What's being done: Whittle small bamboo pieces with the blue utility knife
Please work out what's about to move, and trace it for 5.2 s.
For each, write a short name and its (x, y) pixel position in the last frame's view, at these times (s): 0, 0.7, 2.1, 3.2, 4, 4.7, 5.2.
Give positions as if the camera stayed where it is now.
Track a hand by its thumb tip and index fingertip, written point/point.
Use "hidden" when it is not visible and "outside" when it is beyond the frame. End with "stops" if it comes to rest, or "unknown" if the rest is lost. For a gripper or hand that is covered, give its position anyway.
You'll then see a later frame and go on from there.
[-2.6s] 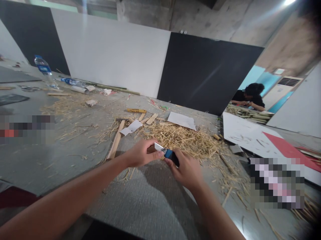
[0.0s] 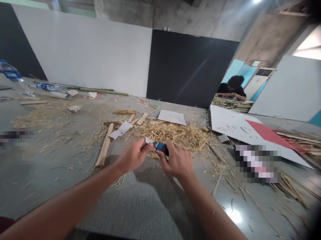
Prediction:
left hand: (152, 145)/(144, 151) (153, 138)/(146, 146) (154, 149)/(152, 147) (154, 143)/(145, 150) (153, 147)/(150, 150) (150, 151)/(151, 141) (150, 142)/(145, 148)
right hand: (157, 150)/(167, 151) (157, 144)/(166, 148) (159, 154)/(157, 145) (159, 149)/(164, 146) (159, 153)/(161, 147) (154, 158)/(156, 153) (161, 147)/(166, 149)

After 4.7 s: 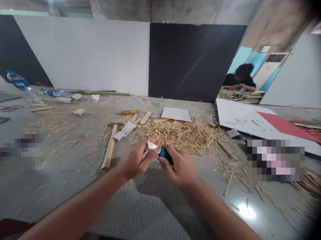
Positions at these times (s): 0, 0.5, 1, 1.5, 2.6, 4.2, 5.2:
blue utility knife: (162, 152) (167, 143) (178, 147) (175, 149) (172, 148) (164, 155) (165, 148)
small bamboo piece: (146, 153) (147, 143) (157, 155) (157, 158) (156, 156) (149, 154) (149, 146)
left hand: (155, 151)/(155, 141) (154, 142)/(149, 148) (165, 156)/(163, 159) (166, 158)/(164, 162) (164, 158)/(160, 163) (160, 154)/(157, 157) (161, 146)/(153, 152)
right hand: (159, 159)/(161, 153) (166, 147)/(172, 149) (164, 150)/(166, 151) (163, 153)/(165, 155) (162, 152)/(165, 152) (162, 159)/(165, 155) (166, 151)/(170, 148)

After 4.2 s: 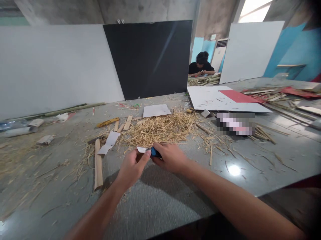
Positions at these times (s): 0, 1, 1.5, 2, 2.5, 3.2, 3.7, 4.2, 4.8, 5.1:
blue utility knife: (154, 152) (153, 145) (175, 124) (152, 148) (151, 150) (150, 146) (149, 146) (151, 148) (152, 151) (150, 148)
small bamboo piece: (139, 157) (137, 149) (128, 148) (133, 152) (138, 156) (135, 149) (135, 149) (138, 152) (139, 155) (136, 151)
left hand: (150, 153)/(148, 156) (148, 146)/(143, 154) (139, 142)/(132, 154) unknown
right hand: (153, 157)/(155, 152) (154, 148)/(157, 144) (170, 126)/(176, 127) (150, 153)/(151, 147) (148, 155)/(153, 150) (146, 150)/(153, 147) (145, 149)/(152, 147) (147, 152)/(153, 149) (151, 155)/(155, 150) (148, 152)/(154, 149)

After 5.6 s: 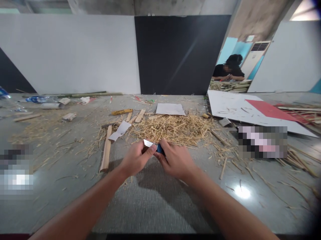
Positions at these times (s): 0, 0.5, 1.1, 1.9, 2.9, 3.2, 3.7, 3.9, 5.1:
blue utility knife: (160, 148) (160, 145) (166, 139) (162, 149) (174, 134) (161, 146) (160, 152) (162, 153) (172, 138)
small bamboo piece: (144, 149) (144, 145) (144, 146) (144, 152) (138, 141) (144, 144) (144, 154) (144, 154) (140, 148)
left hand: (156, 147)/(154, 154) (155, 144)/(147, 151) (157, 145)/(148, 150) (158, 152)/(150, 152) (150, 136)/(136, 149) (156, 145)/(149, 145) (159, 153)/(150, 158) (159, 154)/(149, 159) (151, 140)/(148, 148)
right hand: (156, 153)/(162, 150) (156, 148)/(163, 147) (163, 143)/(169, 142) (158, 154)/(164, 149) (169, 135)/(174, 139) (156, 150)/(162, 147) (156, 160)/(158, 153) (158, 159)/(162, 154) (165, 140)/(171, 143)

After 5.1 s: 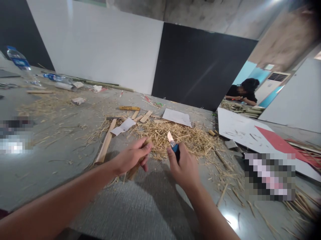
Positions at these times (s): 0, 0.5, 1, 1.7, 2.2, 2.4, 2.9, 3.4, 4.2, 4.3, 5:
blue utility knife: (176, 148) (160, 161) (163, 157) (178, 148) (160, 156) (161, 157) (159, 157) (159, 154) (165, 156) (164, 156) (163, 157)
small bamboo piece: (142, 150) (143, 157) (144, 153) (141, 142) (146, 153) (145, 153) (143, 155) (145, 149) (147, 151) (146, 152) (144, 154)
left hand: (155, 145)/(149, 152) (161, 165)/(153, 164) (158, 158)/(147, 159) (155, 142)/(144, 148) (159, 155)/(159, 154) (159, 155)/(153, 157) (157, 156)/(148, 157) (156, 149)/(145, 155) (155, 156)/(148, 154) (156, 158)/(150, 155) (157, 158)/(148, 160)
right hand: (169, 148)/(173, 153) (154, 169)/(157, 160) (157, 160)/(165, 158) (171, 146)/(176, 152) (154, 159)/(160, 158) (155, 160)/(161, 160) (155, 160)/(162, 160) (155, 156)/(161, 157) (159, 158)/(165, 157) (157, 160)/(164, 158) (157, 161)/(164, 159)

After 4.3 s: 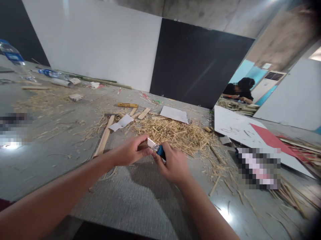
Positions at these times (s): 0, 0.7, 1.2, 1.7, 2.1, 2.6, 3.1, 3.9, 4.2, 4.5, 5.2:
blue utility knife: (160, 150) (159, 151) (155, 146) (158, 149) (157, 151) (157, 152) (170, 143) (159, 153) (158, 155) (158, 157) (159, 151)
small bamboo piece: (143, 146) (141, 148) (139, 141) (141, 143) (141, 149) (140, 149) (137, 140) (141, 146) (140, 153) (140, 155) (141, 147)
left hand: (152, 152)/(147, 149) (154, 152)/(145, 154) (150, 141)/(136, 146) (147, 143)/(147, 146) (152, 152)/(146, 154) (153, 151)/(146, 150) (149, 139)/(134, 145) (151, 154)/(148, 150) (153, 160)/(146, 155) (154, 162)/(145, 158) (153, 153)/(141, 152)
right hand: (154, 153)/(160, 153) (153, 154)/(160, 153) (155, 144)/(161, 148) (152, 151)/(159, 152) (150, 155)/(157, 154) (151, 155)/(158, 155) (162, 143)/(167, 151) (152, 157)/(158, 154) (150, 161)/(156, 157) (150, 163)/(156, 159) (153, 155)/(161, 154)

